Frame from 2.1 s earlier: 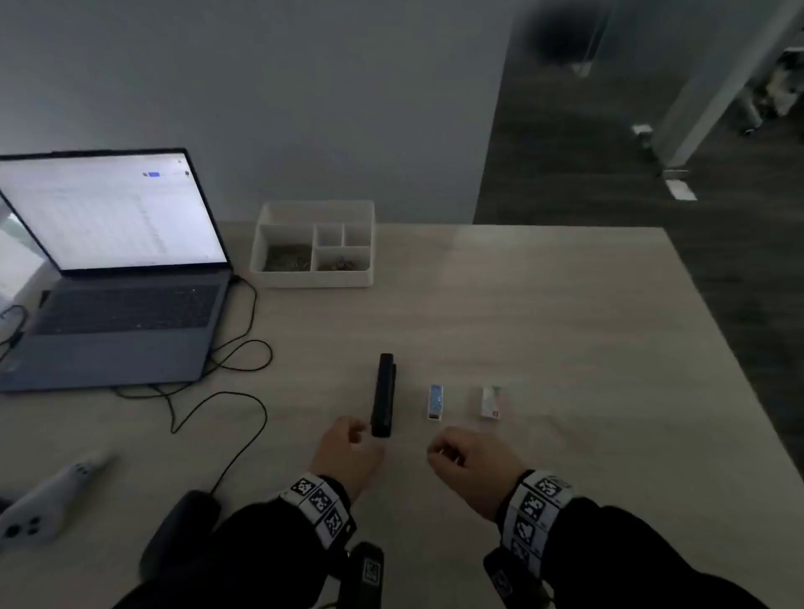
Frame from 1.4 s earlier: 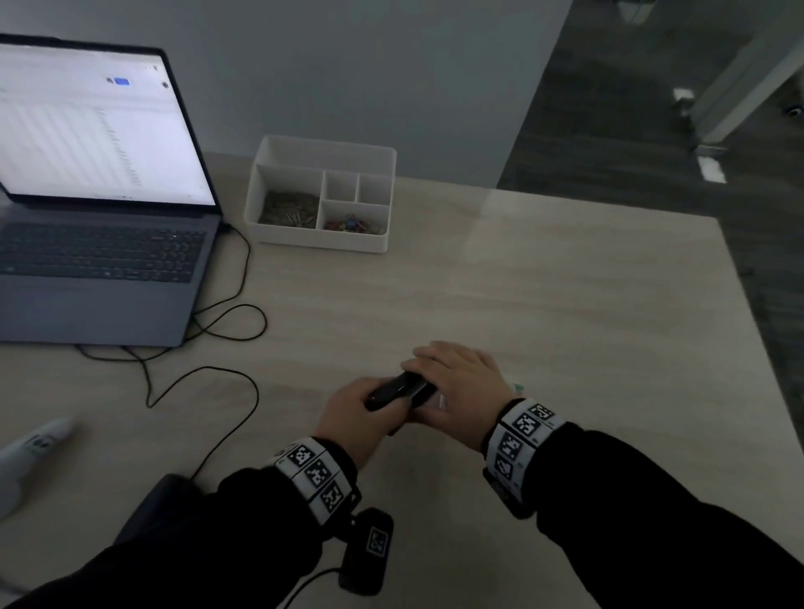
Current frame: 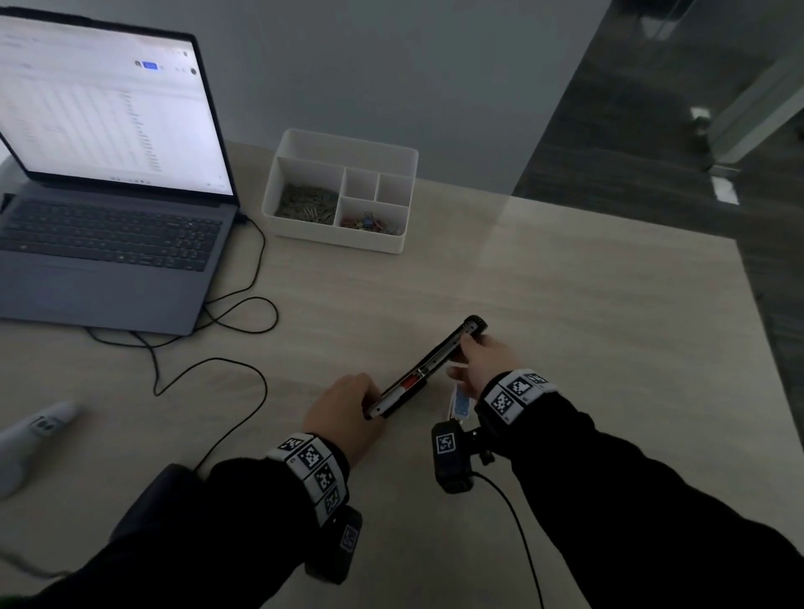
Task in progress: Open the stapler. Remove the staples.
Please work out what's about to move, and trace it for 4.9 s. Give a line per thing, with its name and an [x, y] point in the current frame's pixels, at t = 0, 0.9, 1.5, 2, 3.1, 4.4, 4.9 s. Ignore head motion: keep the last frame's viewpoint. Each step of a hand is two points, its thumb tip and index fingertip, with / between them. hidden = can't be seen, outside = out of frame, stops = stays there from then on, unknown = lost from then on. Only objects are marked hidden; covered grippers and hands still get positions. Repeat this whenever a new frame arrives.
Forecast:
small blue and white staple case: [460, 402] [463, 410] [458, 429] [444, 426] [442, 440] stops
white cardboard staple box: [525, 404] [525, 404] [525, 404] [525, 404] [446, 452] [415, 436] [321, 386]
left hand: [381, 413]/[378, 404] [395, 406]/[390, 402] [432, 436]/[450, 422] [441, 450]/[432, 434] [460, 450]/[437, 435] [416, 432]/[404, 433] [315, 378]/[299, 370]
right hand: [464, 334]/[453, 345] [456, 422]/[450, 394] [486, 403]/[470, 415] [462, 400]/[459, 407] [462, 485]/[478, 437] [459, 443]/[462, 459] [469, 459]/[492, 468]

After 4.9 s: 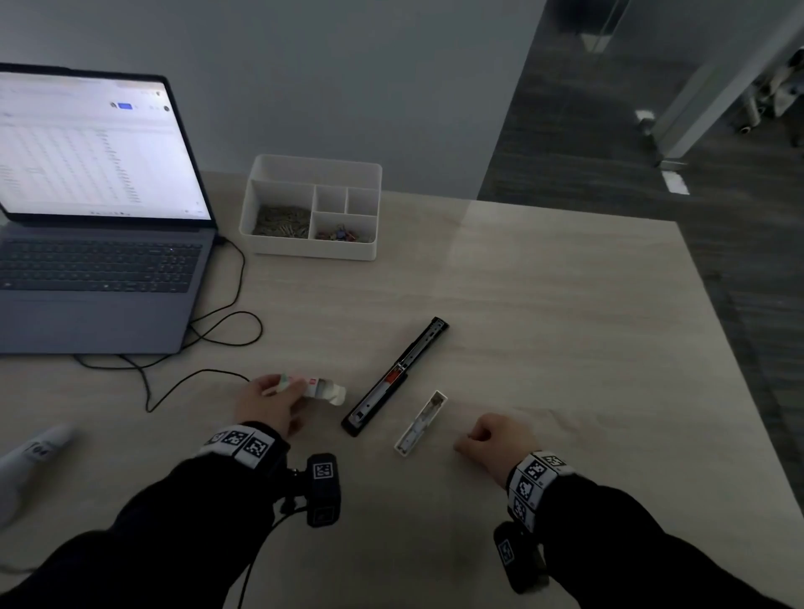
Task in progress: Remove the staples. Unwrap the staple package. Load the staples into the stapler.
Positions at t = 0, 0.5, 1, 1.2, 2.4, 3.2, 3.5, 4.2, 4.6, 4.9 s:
small blue and white staple case: [420, 423] [420, 423] [424, 420] [425, 422] [418, 439] [446, 425] [438, 419] [432, 430] stops
short strip of staples: hidden hidden [465, 439] [464, 439] [431, 435] [466, 442] stops
short strip of staples: hidden hidden hidden hidden hidden hidden hidden [488, 438] [469, 422] [445, 410]
left hand: [302, 380]/[286, 375] [314, 382]/[292, 377] [418, 435]/[405, 429] [426, 452]/[406, 431] [429, 441]/[426, 434] [423, 435]/[423, 429] [418, 430]/[416, 426] [367, 405]/[357, 389] [382, 398]/[366, 393] [389, 405]/[373, 404]
right hand: [453, 441]/[474, 446] [454, 438]/[479, 438] [465, 431]/[473, 436] [469, 440]/[468, 432] [430, 432]/[429, 426] [458, 417]/[458, 402] [494, 419]/[491, 414] [470, 444]/[472, 436] [462, 434]/[468, 421] [452, 404]/[455, 405]

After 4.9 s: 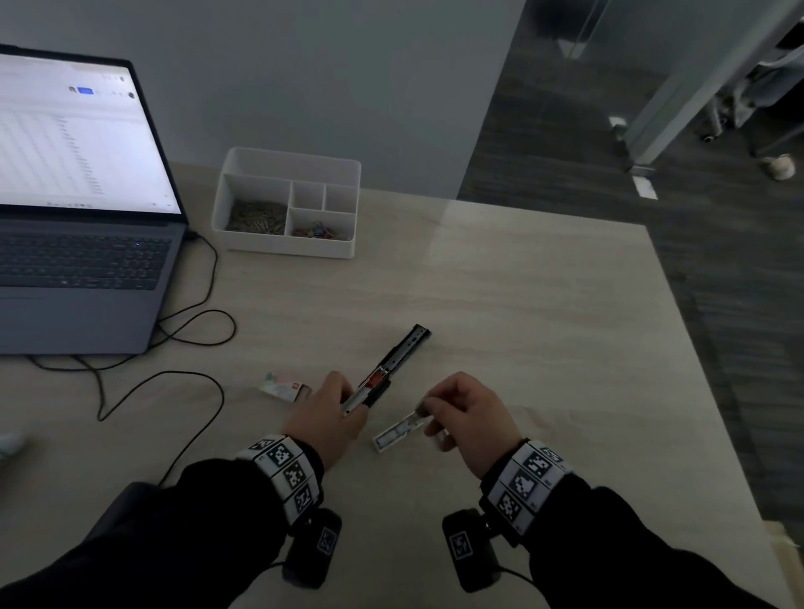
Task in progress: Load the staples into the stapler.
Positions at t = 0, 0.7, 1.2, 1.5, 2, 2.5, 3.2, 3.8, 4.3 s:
black stapler: [381, 373] [412, 364] [414, 366] [414, 368] [417, 368] [414, 370] [389, 363] [397, 365] [406, 366]
short strip of staples: [441, 439] [441, 439] [441, 439] [441, 439] [441, 439] [441, 439] [443, 443] [408, 372] hidden
short strip of staples: [422, 409] [402, 382] [403, 384] [403, 387] [403, 391] hidden hidden hidden hidden
left hand: [366, 405]/[350, 404] [399, 418]/[401, 370] [400, 420]/[404, 372] [402, 422]/[404, 373] [403, 424]/[407, 374] [404, 422]/[410, 378] [382, 409]/[381, 369] [388, 413]/[390, 370] [394, 420]/[396, 374]
right hand: [429, 403]/[432, 404] [409, 375]/[411, 383] [412, 383]/[413, 390] [411, 385]/[413, 391] [409, 388]/[412, 397] [397, 397]/[395, 409] [442, 449]/[451, 446] [412, 372]/[415, 376] [408, 377]/[408, 385]

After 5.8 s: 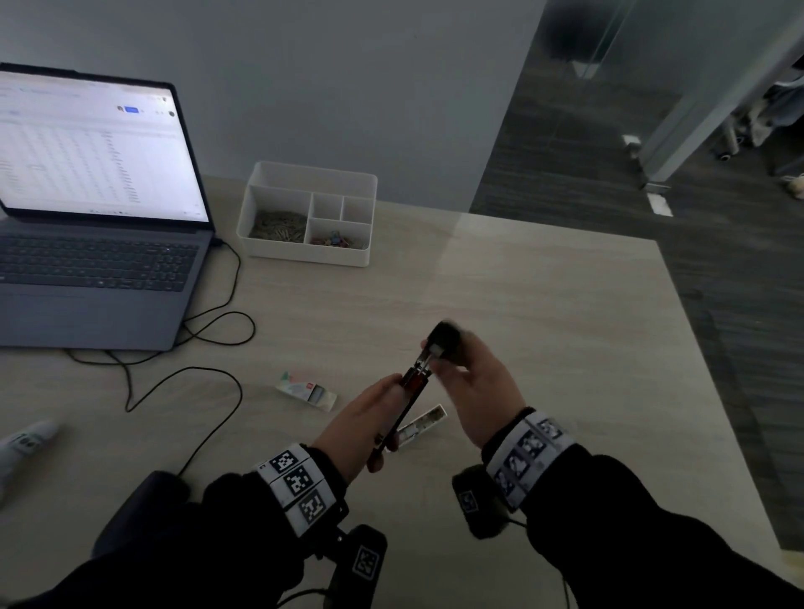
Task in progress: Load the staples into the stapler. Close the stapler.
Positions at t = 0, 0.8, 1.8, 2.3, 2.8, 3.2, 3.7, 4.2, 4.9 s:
black stapler: [416, 377] [377, 377] [391, 361] stops
small blue and white staple case: [420, 427] [420, 427] [424, 410] [410, 413] [410, 413] [404, 405] [432, 371] stops
white cardboard staple box: [306, 392] [306, 392] [306, 392] [306, 392] [306, 392] [306, 392] [312, 391] [356, 409] [413, 437]
left hand: [401, 386]/[412, 374] [388, 382]/[367, 365] [400, 396]/[405, 396] [412, 416]/[424, 421] [418, 427]/[424, 420] [398, 428]/[393, 413] [314, 403]/[320, 372] [364, 424]/[362, 405] [428, 454]/[429, 411]
right hand: [433, 356]/[429, 340] [453, 400]/[453, 399] [448, 387]/[446, 388] [414, 421]/[420, 417] [406, 443]/[416, 429] [398, 423]/[397, 382] [427, 383]/[430, 354] [417, 411]/[416, 406] [430, 436]/[436, 439]

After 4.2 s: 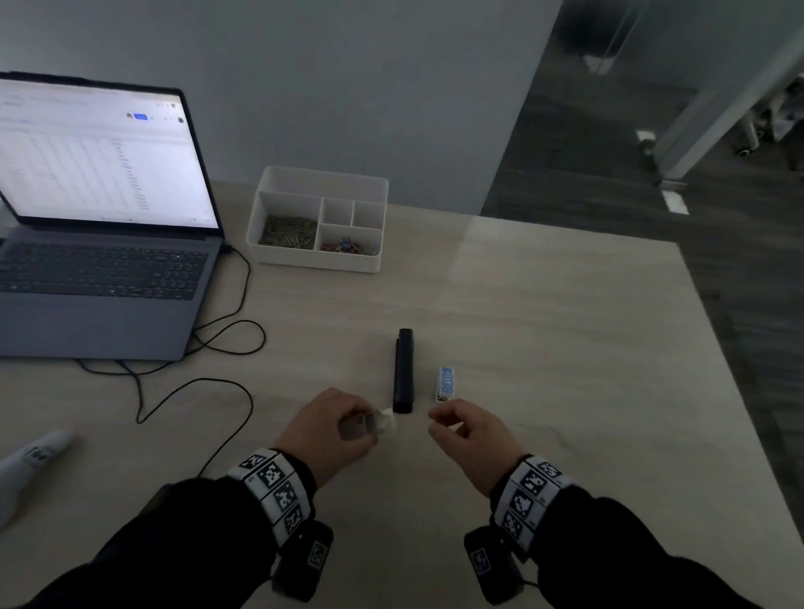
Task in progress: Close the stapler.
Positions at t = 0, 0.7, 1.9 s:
white cardboard staple box: [368, 423] [427, 454] [494, 388]
left hand: [376, 438]/[374, 418] [444, 472]/[443, 426] [410, 382]/[394, 364]
right hand: [431, 425]/[430, 421] [445, 453]/[452, 456] [500, 402]/[504, 404]

